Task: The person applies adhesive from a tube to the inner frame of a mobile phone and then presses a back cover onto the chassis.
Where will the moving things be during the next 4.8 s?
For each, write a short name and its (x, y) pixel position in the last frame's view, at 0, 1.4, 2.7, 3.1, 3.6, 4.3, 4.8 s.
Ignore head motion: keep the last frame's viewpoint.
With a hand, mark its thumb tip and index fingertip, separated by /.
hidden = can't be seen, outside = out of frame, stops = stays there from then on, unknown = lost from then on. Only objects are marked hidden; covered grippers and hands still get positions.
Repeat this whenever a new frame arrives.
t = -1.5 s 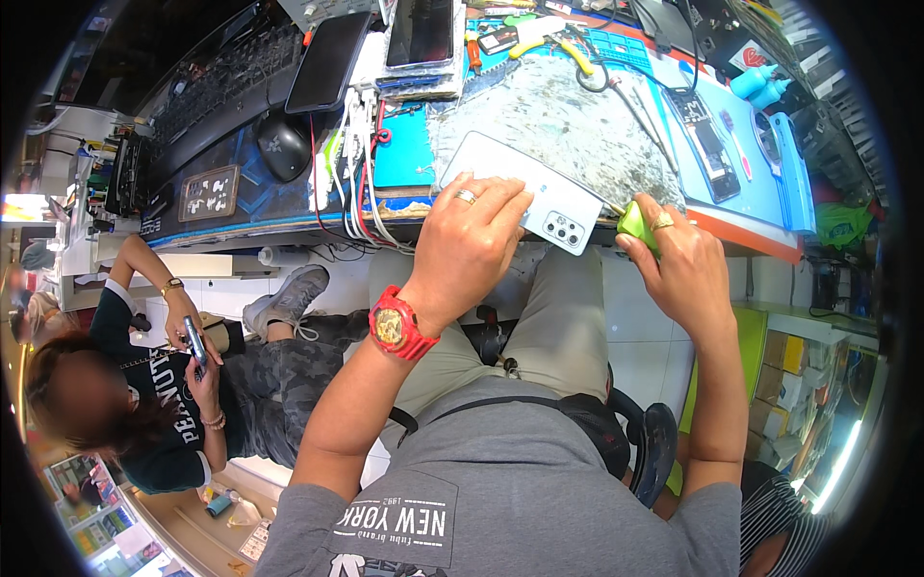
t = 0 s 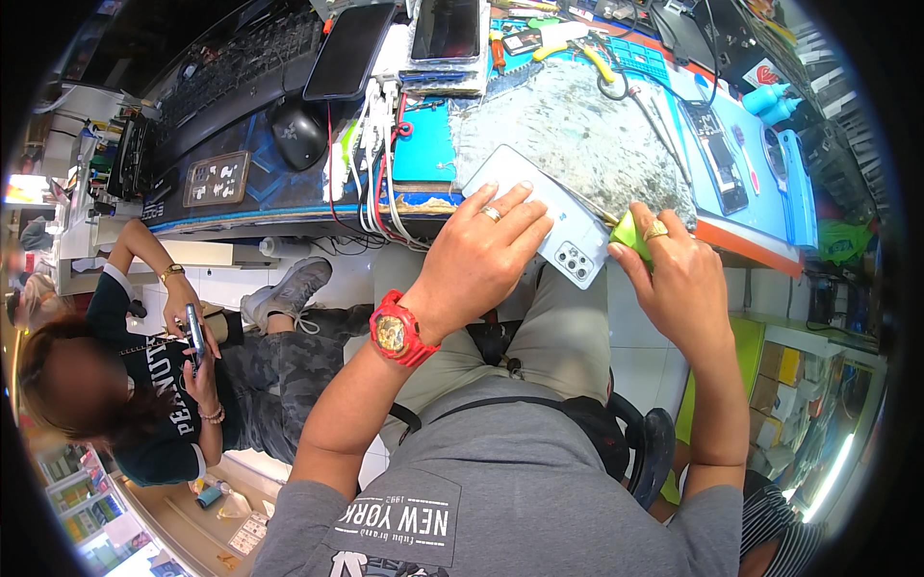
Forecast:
pale blue phone back cover: (540, 213) hidden (577, 163) stops
lime green rotary glue remover tool: (632, 237) (607, 205) (567, 302) (556, 306) (555, 306) (548, 293) (551, 291)
right hand: (619, 249)/(640, 210) (595, 217)/(611, 181) (571, 239)/(550, 275) (566, 244)/(529, 273) (564, 244)/(526, 272) (560, 231)/(518, 259) (568, 228)/(521, 252)

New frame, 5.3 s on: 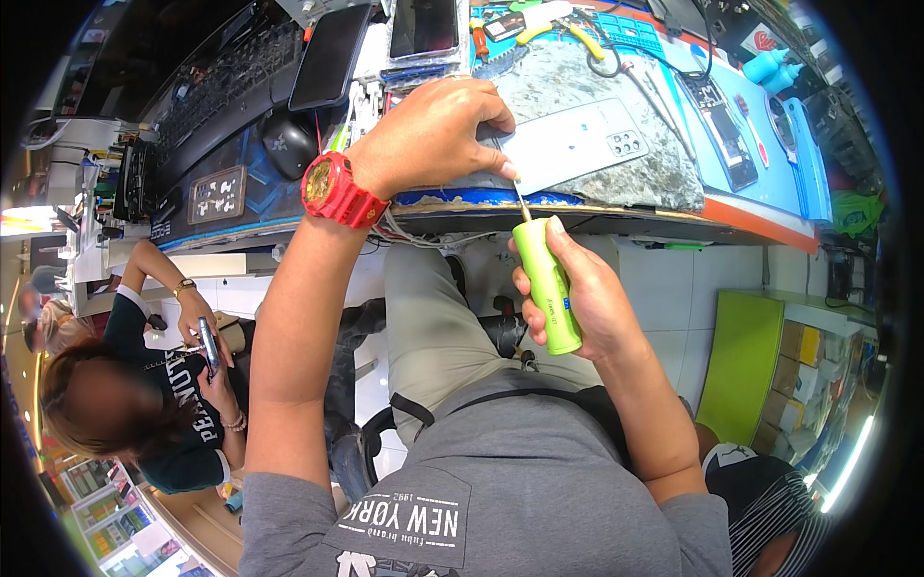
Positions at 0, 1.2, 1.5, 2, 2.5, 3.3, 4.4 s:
left hand: (506, 170)/(502, 125) (505, 162)/(502, 125) (505, 161)/(501, 125) (506, 160)/(501, 125) (507, 161)/(503, 124) (506, 160)/(503, 123) (505, 130)/(501, 112)

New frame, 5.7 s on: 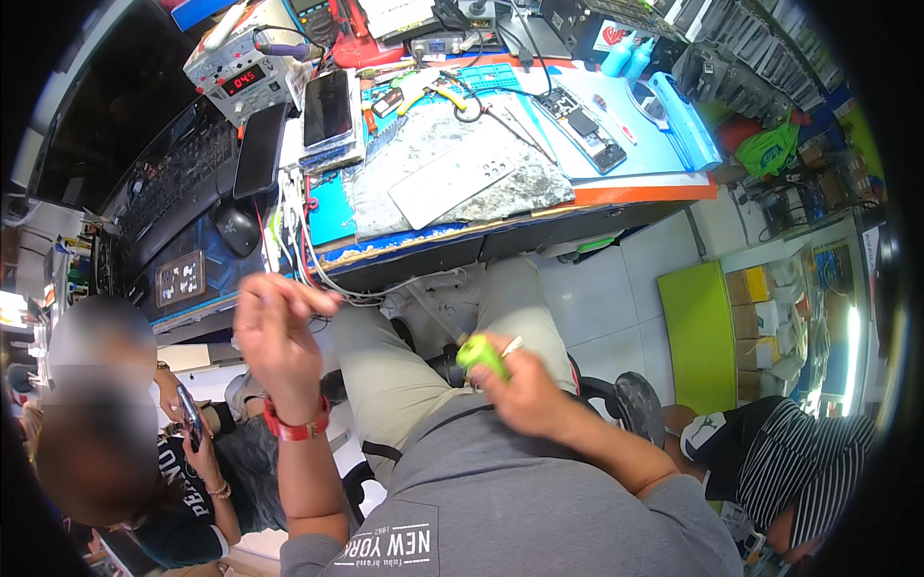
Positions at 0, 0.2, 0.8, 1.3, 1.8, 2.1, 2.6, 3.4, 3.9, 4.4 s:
pale blue phone back cover: (453, 183) (453, 183) (453, 183) (453, 183) (441, 171) (407, 174) (406, 166) (424, 151) (405, 147) (405, 147)
lime green rotary glue remover tool: (482, 356) (579, 281) (635, 113) (648, 126) stops
open phone chassis: (580, 128) (580, 128) (580, 128) (580, 128) (580, 128) (578, 124) (578, 121) (507, 194) (447, 203) (432, 191)
left hand: (260, 280)/(284, 295) (364, 336)/(376, 361) (417, 354)/(410, 361) (454, 229)/(416, 179) (436, 202)/(407, 175) (386, 197)/(373, 189) (398, 185)/(381, 173) (401, 145)/(410, 125) (421, 139)/(410, 134) (35, 229)/(35, 234)
right hand: (472, 369)/(472, 344) (572, 271)/(568, 251) (629, 112)/(643, 97) (606, 137)/(616, 115) (596, 158)/(616, 120) (591, 166)/(615, 117) (590, 160)/(611, 123) (561, 231)/(541, 158) (507, 215)/(477, 156) (532, 205)/(520, 168)

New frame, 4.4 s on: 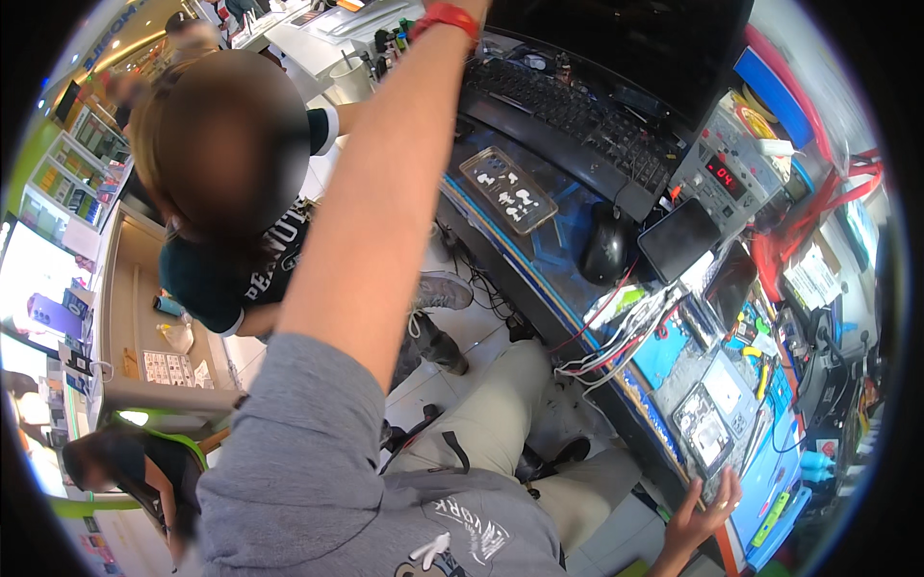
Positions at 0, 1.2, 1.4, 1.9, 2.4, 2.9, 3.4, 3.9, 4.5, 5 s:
dark green rubber air blower: hidden outside outside (678, 510) (727, 419) (733, 409) (798, 440) (770, 426) (773, 440) (792, 480)
left hand: outside outside outside (649, 538)/(682, 498) (613, 435)/(621, 409) (568, 467)/(571, 448) (521, 435)/(521, 423) (528, 432)/(524, 424) stops
right hand: (701, 487)/(727, 469) (624, 534)/(644, 524) (650, 535)/(672, 525) (654, 501)/(679, 483) (763, 380)/(746, 389) (775, 376)/(755, 388) (841, 420)/(830, 408) (805, 392)/(788, 403) (812, 409)/(795, 417) (831, 445)/(810, 460)

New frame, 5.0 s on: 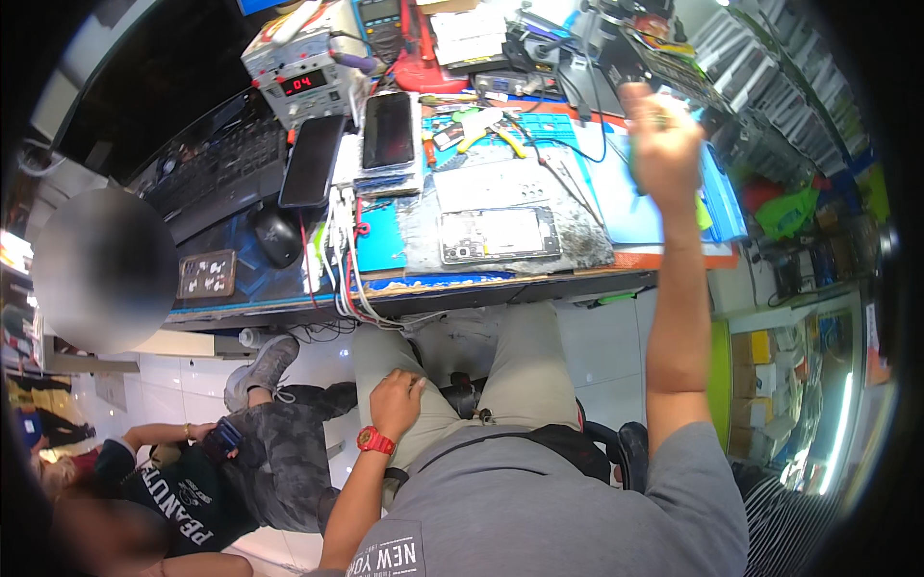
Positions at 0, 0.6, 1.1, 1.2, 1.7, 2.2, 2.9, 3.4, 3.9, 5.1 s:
dark green rubber air blower: (635, 156) (647, 133) (649, 145) stops
left hand: (422, 383)/(415, 383) (425, 377)/(418, 374) (294, 296)/(288, 292) (237, 278)/(236, 278) (323, 304)/(312, 294) (326, 308)/(307, 292) (403, 352)/(384, 337) (438, 378)/(428, 375) (436, 381)/(425, 379) (439, 370)/(435, 367)
right hand: (628, 87)/(631, 123) (651, 135)/(659, 121) (656, 216)/(660, 208) (603, 300)/(610, 292) (524, 354)/(560, 324) (517, 350)/(556, 321) (595, 269)/(608, 284) (679, 59)/(683, 54) (641, 39)/(660, 32) (787, 120)/(775, 119)

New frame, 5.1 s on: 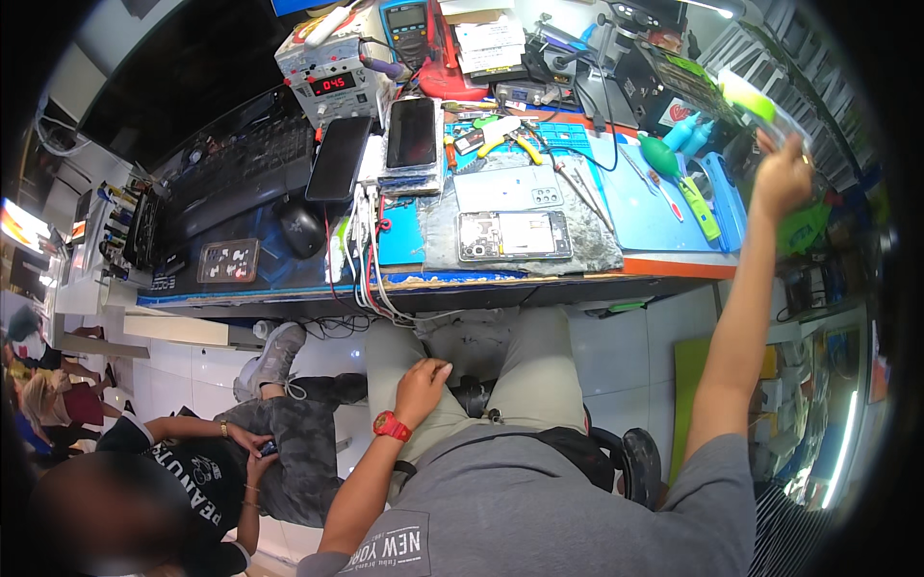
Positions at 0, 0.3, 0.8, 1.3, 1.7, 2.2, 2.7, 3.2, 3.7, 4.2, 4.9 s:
silver adhesive tube: (762, 113) (614, 315) (571, 350) (560, 302) (548, 292) (559, 283) (594, 179) (494, 155) (476, 168) stops
small black tube cap: hidden (534, 344) (513, 338) (490, 332) (470, 327) (447, 279) (427, 240) (420, 231) stops
left hand: (448, 370)/(445, 367) (501, 377)/(493, 340) (496, 371)/(500, 362) (490, 336)/(489, 329) (482, 336)/(479, 324) (489, 321)/(498, 341) (439, 246)/(428, 234) (462, 284)/(448, 252) (483, 313)/(483, 273) stops
right hand: (789, 130)/(779, 130) (667, 290)/(648, 293) (584, 344)/(555, 317) (572, 281)/(539, 269) (561, 271)/(526, 256) (592, 262)/(544, 251) (619, 151)/(571, 146) (490, 123)/(464, 144) (461, 135)/(449, 158) stops

